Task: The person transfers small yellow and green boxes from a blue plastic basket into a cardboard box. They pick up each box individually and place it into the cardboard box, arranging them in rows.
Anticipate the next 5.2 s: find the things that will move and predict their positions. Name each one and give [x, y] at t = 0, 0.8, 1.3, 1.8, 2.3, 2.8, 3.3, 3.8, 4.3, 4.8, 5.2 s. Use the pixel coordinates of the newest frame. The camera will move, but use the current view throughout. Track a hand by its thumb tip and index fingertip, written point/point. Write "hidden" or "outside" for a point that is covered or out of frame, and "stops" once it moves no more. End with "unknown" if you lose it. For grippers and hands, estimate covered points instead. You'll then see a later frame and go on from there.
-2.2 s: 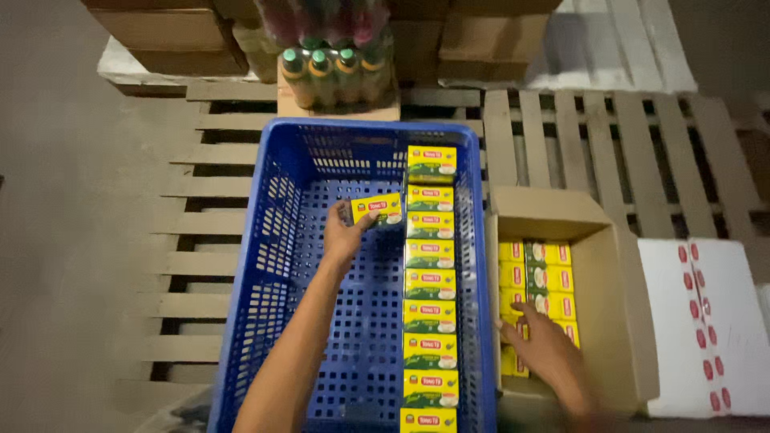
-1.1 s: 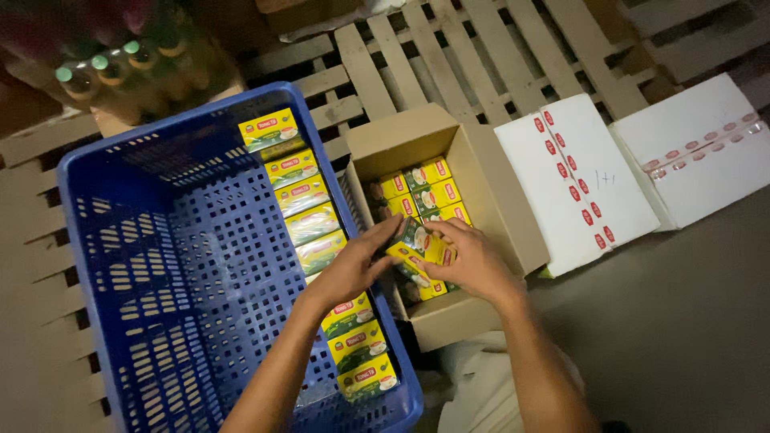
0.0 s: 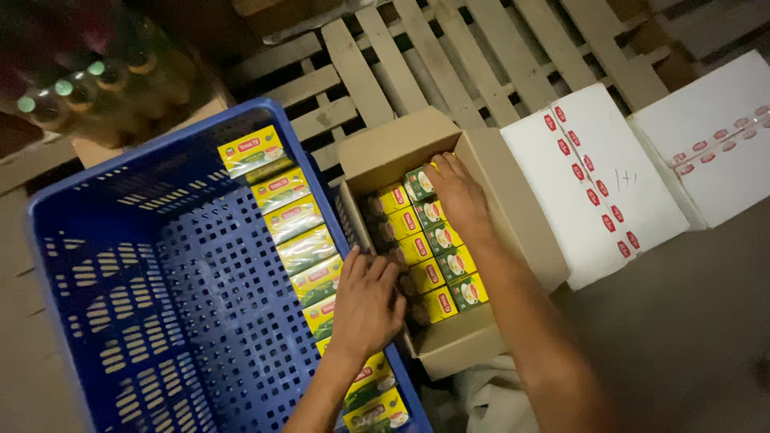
yellow and green tea box: [251, 152] [251, 152] [251, 152] [251, 152] [251, 152] [246, 156] [239, 160] [226, 184] [370, 256] [433, 275] [447, 224]
left hand: [400, 298]/[400, 278] [400, 297]/[401, 276] [402, 294]/[399, 275] [393, 291]/[398, 276] [256, 219]/[258, 210] [235, 151]/[230, 166] [232, 155]/[212, 168] [221, 201]/[194, 182] [371, 281]/[345, 223] [410, 297]/[403, 244] [417, 293]/[411, 281]
right hand: [442, 185]/[427, 169] [432, 204]/[427, 175] [431, 243]/[435, 231] [422, 304]/[427, 308] [418, 268]/[436, 278] [423, 269]/[437, 275] [429, 272]/[439, 270] [420, 271]/[423, 252] [407, 272]/[400, 209] [434, 298]/[424, 248] [460, 242]/[446, 208]

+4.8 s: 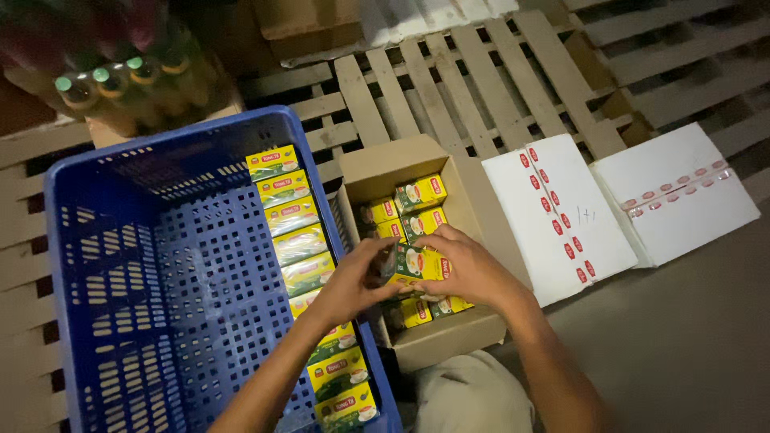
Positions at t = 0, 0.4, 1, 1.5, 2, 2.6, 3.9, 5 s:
yellow and green tea box: [421, 265] [435, 233] [430, 217] stops
left hand: [400, 284]/[398, 237] [403, 287]/[400, 278] [401, 283]/[397, 278] [399, 282]/[397, 277] [401, 280]/[398, 274] [394, 296]/[394, 293] [343, 413]/[313, 376] [338, 402]/[306, 374]
right hand: [420, 288]/[415, 245] [445, 251]/[436, 220] [442, 227]/[421, 203] [431, 232]/[408, 197] [431, 227]/[418, 194] [424, 266]/[422, 234] [399, 334]/[401, 322] [397, 335]/[398, 322]

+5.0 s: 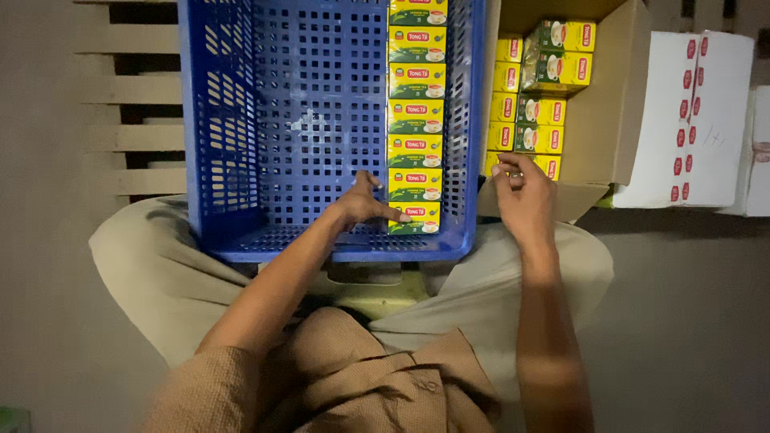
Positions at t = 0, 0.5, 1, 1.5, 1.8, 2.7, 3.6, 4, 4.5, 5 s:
yellow and green tea box: [414, 218] [410, 221] [387, 217] [401, 174] [461, 185] [571, 121] [553, 110] [553, 109] [551, 110] [557, 105]
left hand: [406, 215]/[376, 186] [403, 221]/[390, 195] [381, 213]/[368, 182] [386, 200]/[373, 149] [449, 213]/[450, 152] [497, 202]/[490, 182] [494, 201]/[490, 189] [493, 202]/[490, 189] [491, 206]/[489, 191] [495, 234]/[504, 179]
right hand: [497, 169]/[500, 159] [495, 170]/[499, 159] [500, 166]/[499, 157] [490, 185]/[493, 161] [473, 221]/[496, 163] [575, 146]/[591, 105] [572, 131]/[563, 76] [556, 132]/[546, 82] [551, 128]/[556, 85] [568, 147]/[564, 107]

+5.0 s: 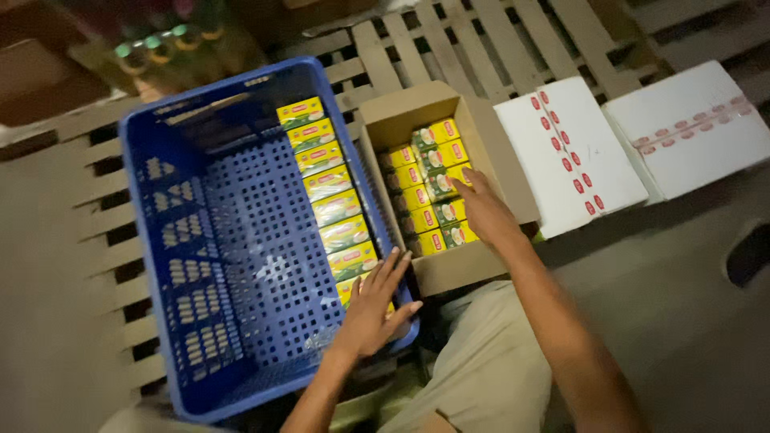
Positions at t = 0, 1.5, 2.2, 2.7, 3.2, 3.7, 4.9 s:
yellow and green tea box: [359, 289] [365, 288] [363, 290] [318, 300] [323, 275] [385, 273] [459, 204]
left hand: [419, 305]/[409, 257] [361, 293]/[336, 290] [354, 289]/[339, 292] [312, 307]/[293, 292] [313, 301]/[292, 262] [366, 295]/[355, 244] [416, 290]/[424, 257]
right hand: [472, 206]/[452, 180] [403, 267]/[405, 239] [407, 271]/[407, 243] [429, 243]/[417, 233] [410, 250]/[394, 236] [382, 296]/[384, 248] [467, 212]/[451, 191]

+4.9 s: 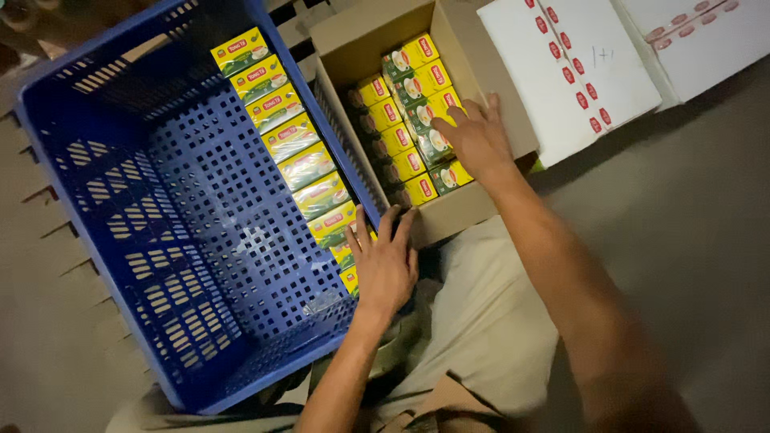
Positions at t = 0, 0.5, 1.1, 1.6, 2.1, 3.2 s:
left hand: [408, 249]/[412, 211] [408, 249]/[413, 214] [409, 251]/[415, 213] [410, 249]/[417, 214] [380, 262]/[366, 223] [325, 231]/[313, 233]
right hand: [457, 148]/[436, 125] [458, 141]/[442, 128] [460, 153]/[420, 119] [460, 141]/[432, 115] [438, 168]/[412, 131] [426, 207]/[414, 161]

